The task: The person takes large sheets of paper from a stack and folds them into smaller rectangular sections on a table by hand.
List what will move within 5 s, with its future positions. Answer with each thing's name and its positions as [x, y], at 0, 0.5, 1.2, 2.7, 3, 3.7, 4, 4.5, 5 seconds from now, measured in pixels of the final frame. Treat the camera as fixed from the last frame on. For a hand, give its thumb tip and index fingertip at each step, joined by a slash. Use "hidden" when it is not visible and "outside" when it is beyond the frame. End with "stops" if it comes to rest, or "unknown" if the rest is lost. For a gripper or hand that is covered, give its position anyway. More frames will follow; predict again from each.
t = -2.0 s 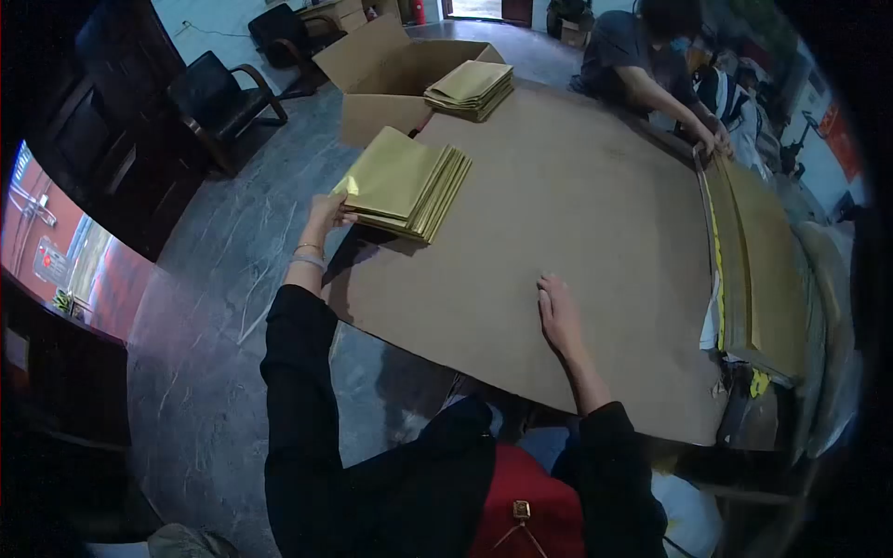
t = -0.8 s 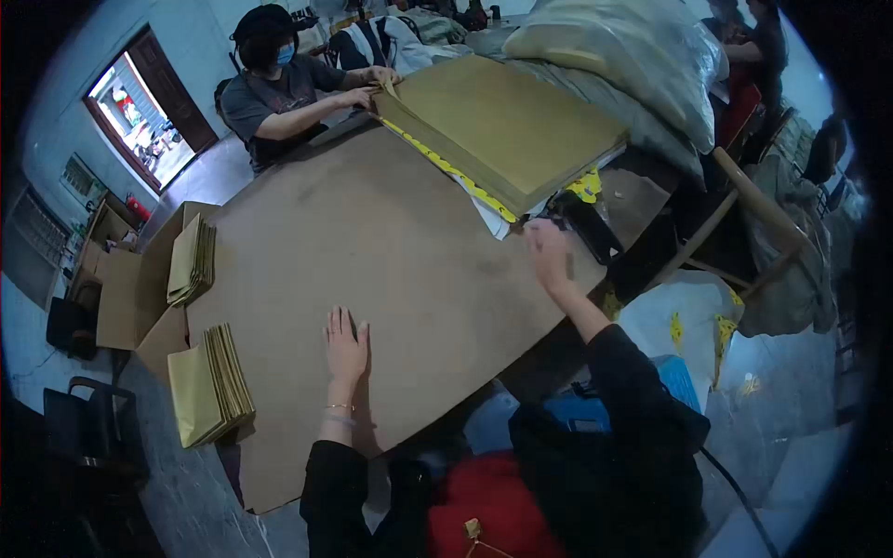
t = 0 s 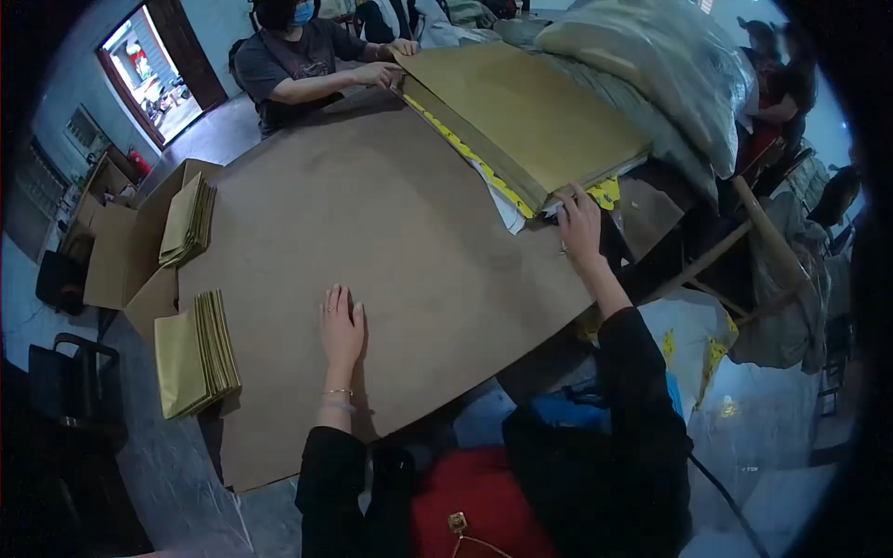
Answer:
large gold paper sheet: hidden hidden [562, 119] [531, 103] [529, 102] [531, 101] [531, 100] [529, 102] [514, 104]
right hand: [561, 208]/[562, 194] [561, 202]/[562, 185] [555, 182]/[557, 181] [555, 178]/[557, 180] [561, 170]/[563, 164] [555, 181]/[556, 178] [556, 175]/[560, 180] [558, 169]/[559, 167] [561, 168]/[551, 157]

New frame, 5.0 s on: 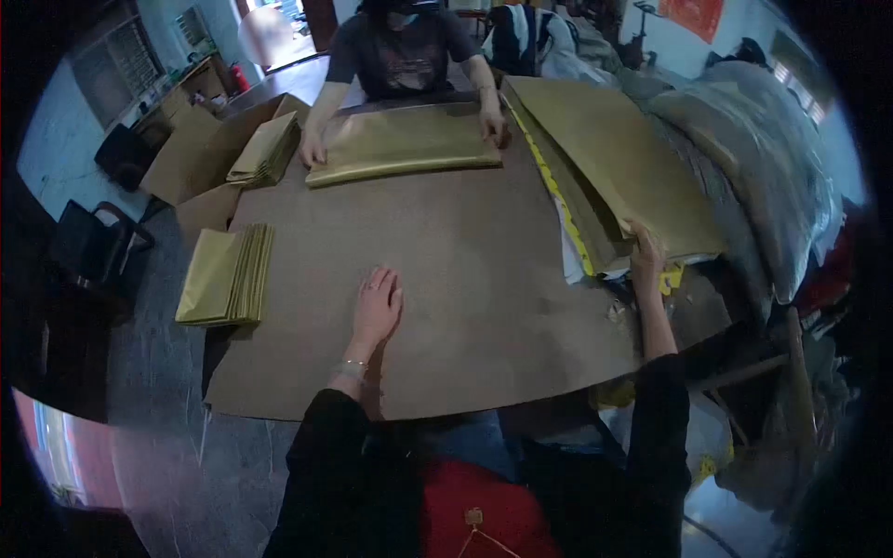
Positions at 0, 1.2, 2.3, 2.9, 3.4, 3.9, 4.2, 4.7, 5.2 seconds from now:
large gold paper sheet: [614, 160] [460, 326] [347, 371] [349, 345] [370, 335] [409, 312] [414, 318] [414, 307] [412, 305]
left hand: [398, 291]/[390, 273] [206, 365]/[201, 364] [224, 474]/[222, 475] [223, 344]/[218, 325] [268, 421]/[265, 417] [309, 389]/[313, 398] [307, 391]/[304, 403] [302, 388]/[299, 396] [302, 386]/[298, 399]
right hand: [635, 239]/[630, 225] [721, 389]/[752, 355] [523, 397]/[523, 371] [515, 332]/[520, 329] [504, 326]/[513, 326] [550, 315]/[558, 324] [555, 314]/[553, 321] [545, 301]/[554, 312] [541, 298]/[552, 311]

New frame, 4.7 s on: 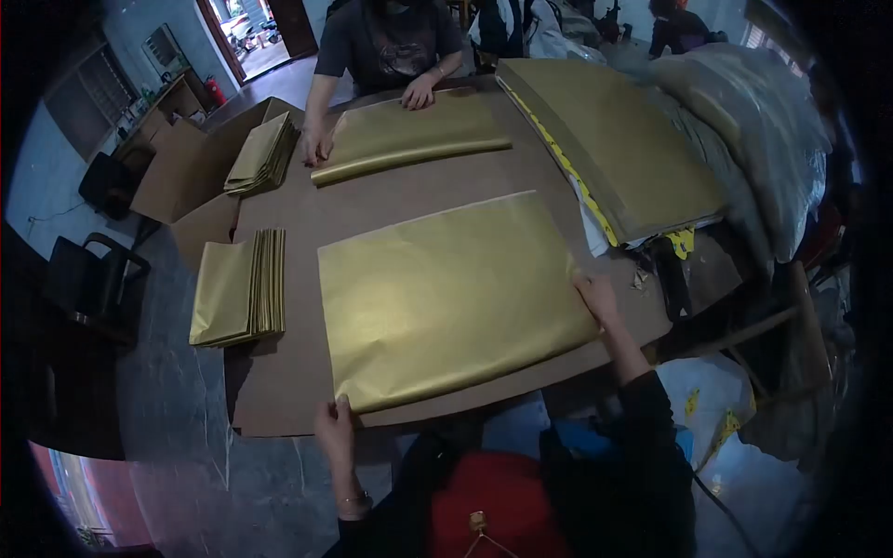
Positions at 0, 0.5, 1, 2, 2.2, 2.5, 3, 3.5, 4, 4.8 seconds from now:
left hand: [341, 397]/[337, 406] [341, 395]/[337, 409] [345, 396]/[339, 402] [345, 393]/[341, 405] [345, 392]/[339, 406] [347, 394]/[339, 406] [346, 394]/[338, 405] [372, 381]/[375, 371] [415, 374]/[386, 349] [397, 376]/[383, 354]
right hand: [574, 276]/[582, 286] [572, 273]/[582, 285] [573, 275]/[585, 287] [573, 274]/[580, 276] [572, 276]/[580, 285] [571, 276]/[578, 280] [570, 275]/[579, 281] [569, 277]/[578, 276] [570, 275]/[581, 279] [389, 356]/[383, 331]

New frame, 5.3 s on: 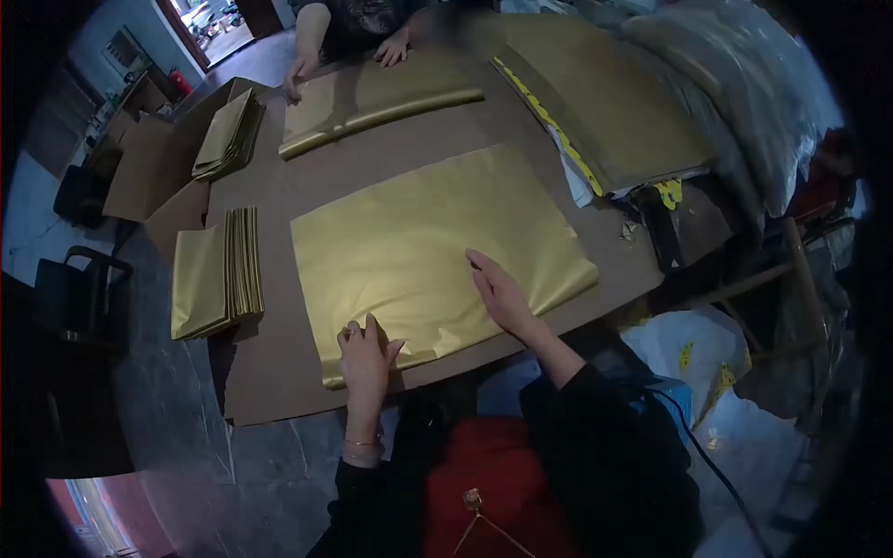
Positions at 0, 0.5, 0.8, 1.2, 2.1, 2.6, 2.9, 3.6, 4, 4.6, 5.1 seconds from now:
left hand: [401, 343]/[368, 317] [400, 343]/[369, 316] [400, 342]/[367, 316] [395, 339]/[366, 318] [392, 341]/[367, 321] [394, 342]/[368, 320] [394, 343]/[367, 321] [392, 344]/[367, 320] [394, 344]/[366, 320] [419, 360]/[365, 321] [419, 359]/[365, 320]
right hand: [478, 274]/[472, 255] [586, 235]/[586, 223] [601, 253]/[601, 242] [594, 262]/[599, 251] [582, 264]/[588, 266] [582, 263]/[587, 266] [582, 262]/[589, 265] [587, 262]/[594, 272] [584, 261]/[590, 273] [589, 264]/[594, 270] [587, 263]/[592, 267]

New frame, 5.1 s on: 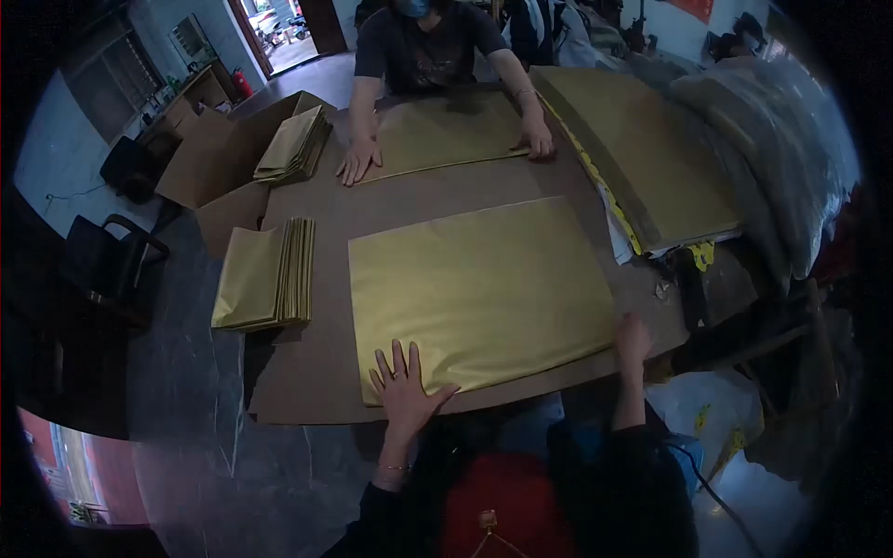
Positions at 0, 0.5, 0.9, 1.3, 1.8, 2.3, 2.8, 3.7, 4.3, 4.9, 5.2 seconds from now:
right hand: [620, 318]/[624, 321] [620, 316]/[624, 318] [618, 317]/[623, 322] [617, 315]/[624, 321] [618, 312]/[623, 322] [617, 311]/[625, 322] [618, 310]/[627, 321] [473, 415]/[468, 380] [617, 357]/[622, 334] [549, 374]/[549, 348] [550, 373]/[550, 347]

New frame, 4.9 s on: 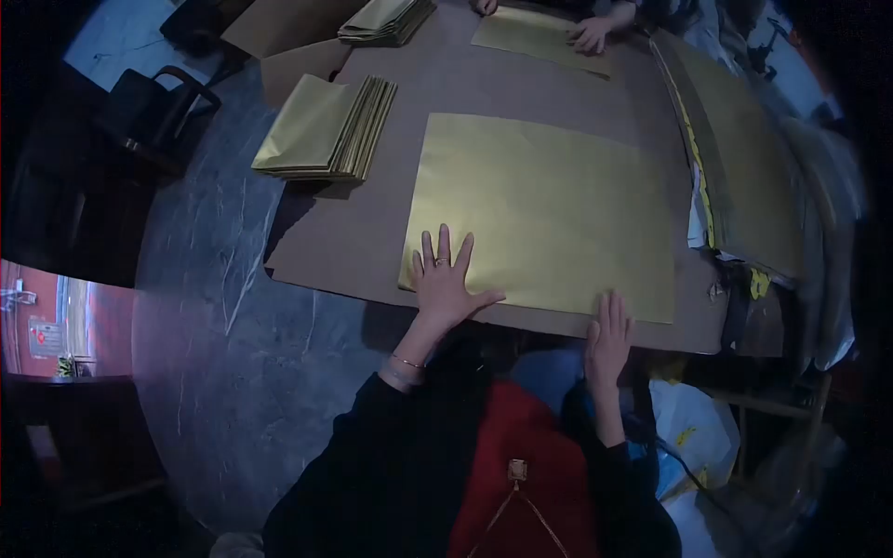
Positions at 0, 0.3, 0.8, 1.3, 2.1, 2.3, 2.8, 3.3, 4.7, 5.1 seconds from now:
large gold paper sheet: [541, 216] [544, 216] [542, 214] [549, 217] [558, 222] [556, 221] [552, 221] [555, 219] [504, 203] [502, 203]
left hand: [499, 297]/[467, 235] [454, 289]/[404, 234] [404, 284]/[346, 245] unknown
right hand: [595, 321]/[604, 295] [596, 320]/[605, 295] [592, 320]/[603, 295] [430, 333]/[433, 291] [679, 331]/[688, 322] [681, 319]/[678, 324] [683, 304]/[673, 306] [686, 325]/[680, 314] [426, 271]/[413, 243] [422, 274]/[406, 246]

